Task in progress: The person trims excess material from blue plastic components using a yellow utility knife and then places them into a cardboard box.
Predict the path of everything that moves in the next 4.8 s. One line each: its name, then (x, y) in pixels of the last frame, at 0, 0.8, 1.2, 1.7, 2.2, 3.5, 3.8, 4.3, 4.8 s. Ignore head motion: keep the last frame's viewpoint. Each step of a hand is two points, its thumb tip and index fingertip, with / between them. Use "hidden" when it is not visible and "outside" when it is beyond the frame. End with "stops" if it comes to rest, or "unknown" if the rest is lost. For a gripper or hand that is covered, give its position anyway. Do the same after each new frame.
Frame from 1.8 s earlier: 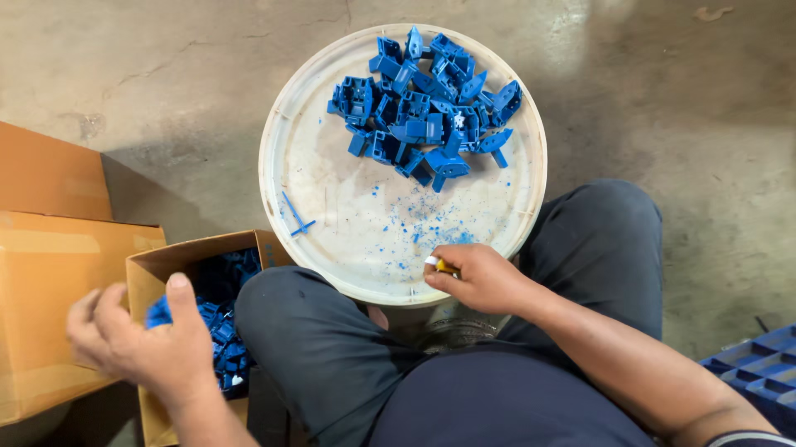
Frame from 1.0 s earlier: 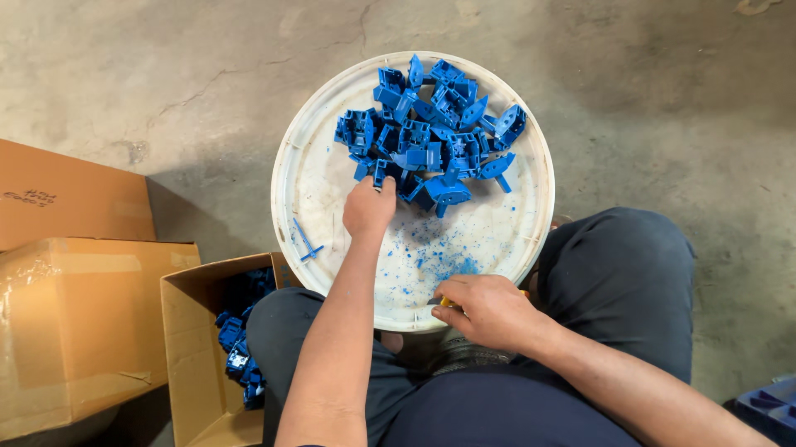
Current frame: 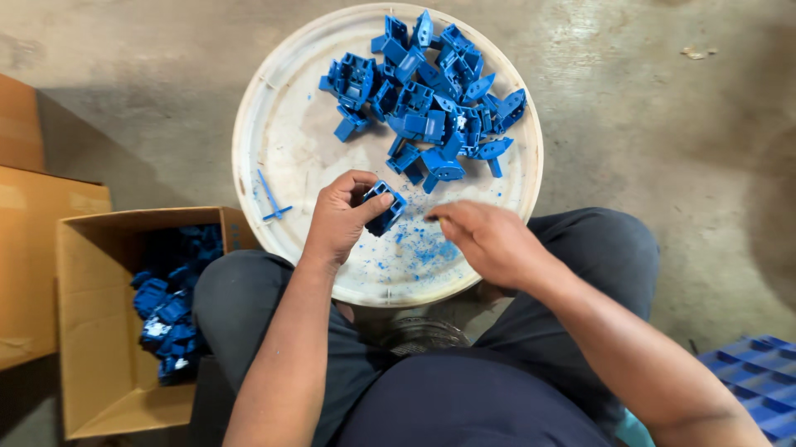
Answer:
yellow utility knife: (435, 219) (426, 212) (424, 214) (426, 220) (451, 230) (440, 199) (438, 205) (437, 205) (439, 211)
blue plastic component: (383, 207) (389, 219) (392, 220) (394, 222) (391, 217) (395, 207) (394, 210) stops
left hand: (390, 198)/(383, 184) (395, 180)/(400, 180) (397, 187)/(400, 181) (399, 189)/(401, 184) (395, 186)/(397, 180) (392, 182)/(405, 194) (394, 183)/(402, 200) stops
right hand: (443, 227)/(431, 215) (397, 259)/(424, 213) (393, 259)/(426, 216) (396, 255)/(430, 223) (394, 249)/(431, 243) (406, 230)/(437, 204) (406, 231)/(437, 209) stops

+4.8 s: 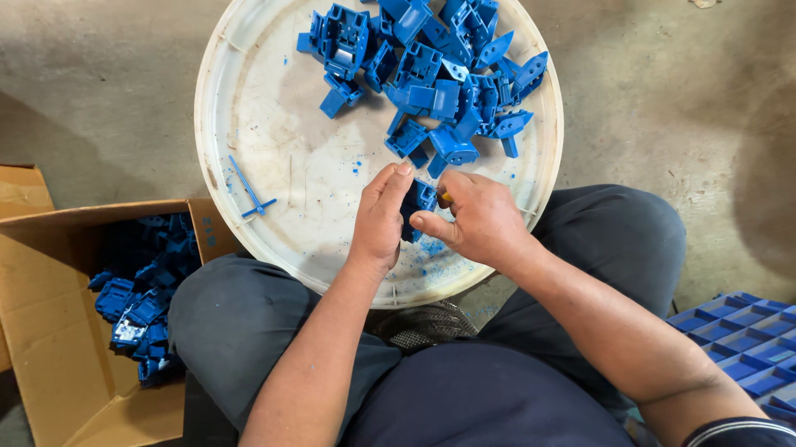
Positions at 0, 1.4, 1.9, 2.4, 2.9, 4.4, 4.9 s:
blue plastic component: (417, 207) (411, 201) (417, 195) (419, 194) (402, 192) (409, 207) (410, 208)
left hand: (403, 165)/(406, 192) (384, 168)/(393, 198) (397, 166)/(400, 193) (398, 166)/(398, 193) (394, 162)/(397, 179) (398, 165)/(399, 194) (399, 165)/(401, 193)
right hand: (411, 222)/(445, 199) (413, 224)/(440, 195) (410, 219)/(440, 193) (411, 219)/(445, 214) (410, 212)/(437, 193) (400, 255)/(430, 196) (399, 253)/(432, 198)

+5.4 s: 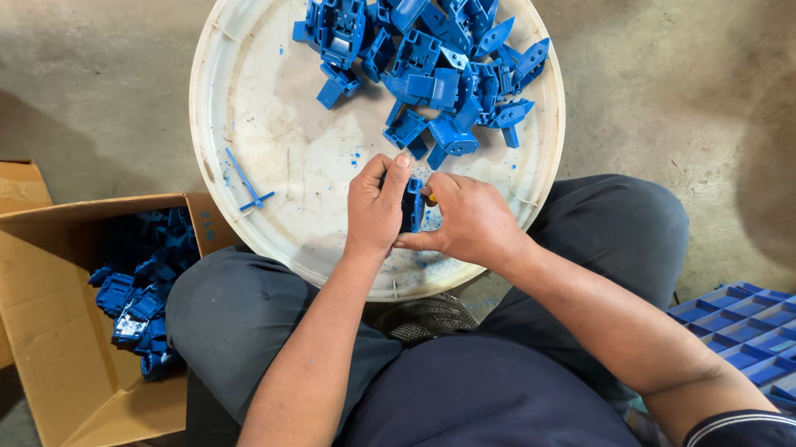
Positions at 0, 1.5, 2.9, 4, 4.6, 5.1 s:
yellow utility knife: (432, 197) (430, 202) (435, 195) (435, 200) (433, 175) (425, 182)
blue plastic component: (412, 205) (411, 197) (399, 180) (400, 178) (412, 203) (409, 197)
left hand: (404, 158)/(401, 188) (401, 151)/(398, 184) (364, 153)/(370, 156) (365, 154)/(374, 153) (403, 158)/(401, 177) (402, 155)/(398, 174)
right hand: (399, 247)/(435, 197) (398, 237)/(435, 202) (401, 209)/(437, 200) (409, 202)/(436, 210) (434, 167)/(441, 171) (424, 181)/(438, 181)

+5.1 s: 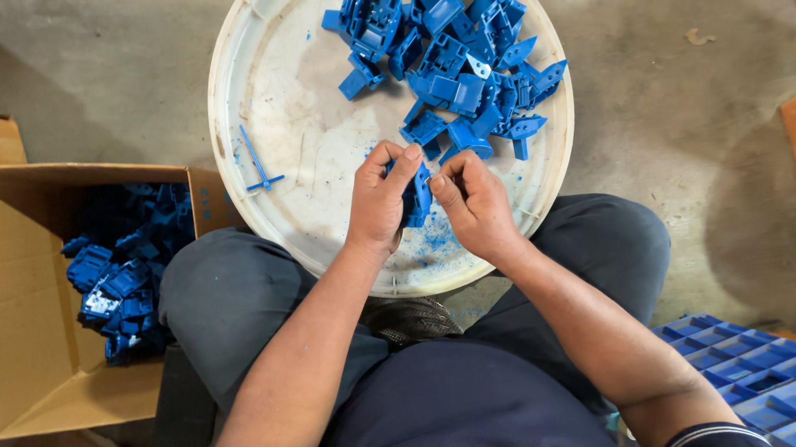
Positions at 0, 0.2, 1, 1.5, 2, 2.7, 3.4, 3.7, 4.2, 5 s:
yellow utility knife: (433, 183) (427, 193) (436, 194) (436, 192) (441, 192) (461, 197) (450, 199) (444, 205) (461, 179) (438, 199)
blue plastic component: (417, 195) (411, 188) (409, 180) (410, 179) (407, 180) (412, 188) (417, 185) (417, 184) (423, 184) (416, 206)
left hand: (415, 153)/(408, 172) (408, 146)/(401, 167) (397, 135)/(395, 160) (399, 136)/(394, 163) (392, 134)/(390, 164) (411, 142)/(399, 172) (414, 140)/(403, 168) (417, 142)/(409, 161) (407, 155)/(400, 156) (419, 165)/(409, 162)
right hand: (433, 181)/(446, 183) (429, 192)/(441, 194) (406, 216)/(433, 192) (407, 215)/(431, 188) (409, 223)/(434, 190) (405, 227)/(443, 209) (400, 228)/(440, 202) (402, 224)/(440, 213) (436, 182)/(446, 177) (401, 242)/(430, 197)

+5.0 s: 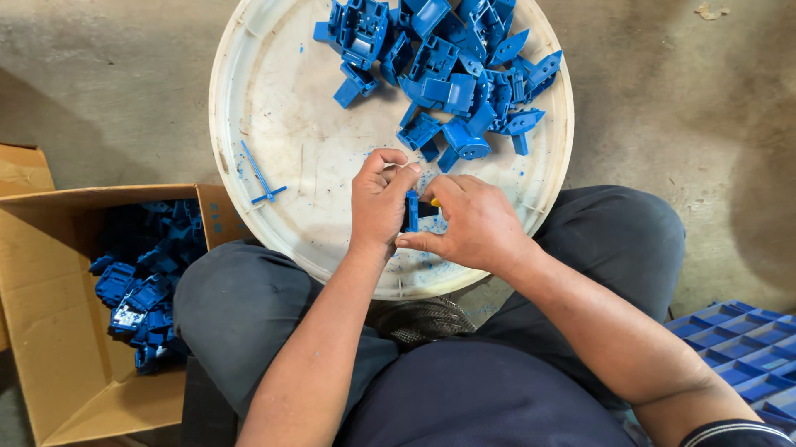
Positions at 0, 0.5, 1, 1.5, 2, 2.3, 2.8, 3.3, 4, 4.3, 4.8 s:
yellow utility knife: (435, 202) (436, 202) (437, 203) (435, 202) (435, 203) (435, 204) (433, 211) (433, 206) (438, 229) (435, 216) (448, 222)
right hand: (401, 247)/(428, 200) (401, 248)/(432, 202) (402, 247)/(436, 203) (402, 244)/(431, 202) (400, 244)/(434, 203) (400, 244)/(434, 202) (401, 241)/(437, 213) (400, 241)/(435, 209) (400, 237)/(439, 226) (399, 239)/(436, 218) (398, 234)/(440, 226)

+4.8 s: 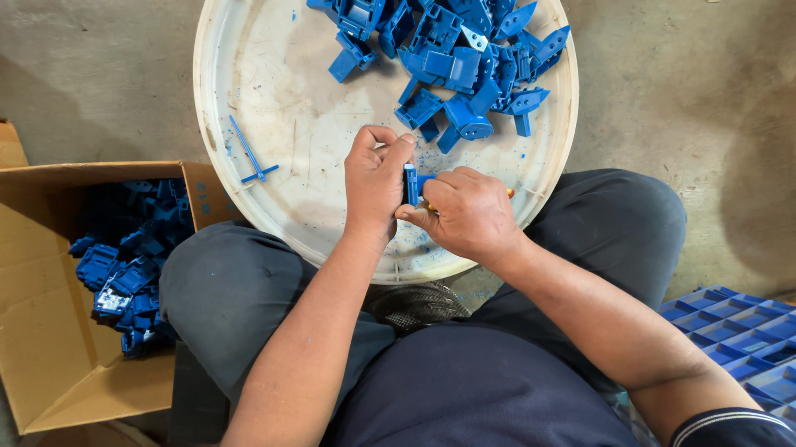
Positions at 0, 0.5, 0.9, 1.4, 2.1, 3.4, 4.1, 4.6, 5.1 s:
yellow utility knife: (448, 205) (457, 168) (458, 164) (450, 168) (445, 178) (448, 170) (447, 177) (437, 182) (427, 187)
blue plastic component: (414, 185) (417, 179) (418, 177) (421, 176) (423, 173) (419, 159) (416, 156) (407, 175) (410, 173)
left hand: (409, 138)/(396, 143) (402, 140)/(413, 162) (400, 137)/(410, 158) (404, 139)/(414, 159) (405, 137)/(409, 167) (420, 153)/(414, 157) (423, 152)/(416, 156) (388, 123)/(395, 151) (395, 124)/(388, 158)
right hand: (397, 217)/(440, 209) (430, 172)/(447, 180) (417, 200)/(448, 164) (410, 220)/(448, 173) (403, 213)/(449, 180) (414, 188)/(451, 179) (421, 179)/(454, 190) (443, 171)/(430, 194) (428, 189)/(423, 181)

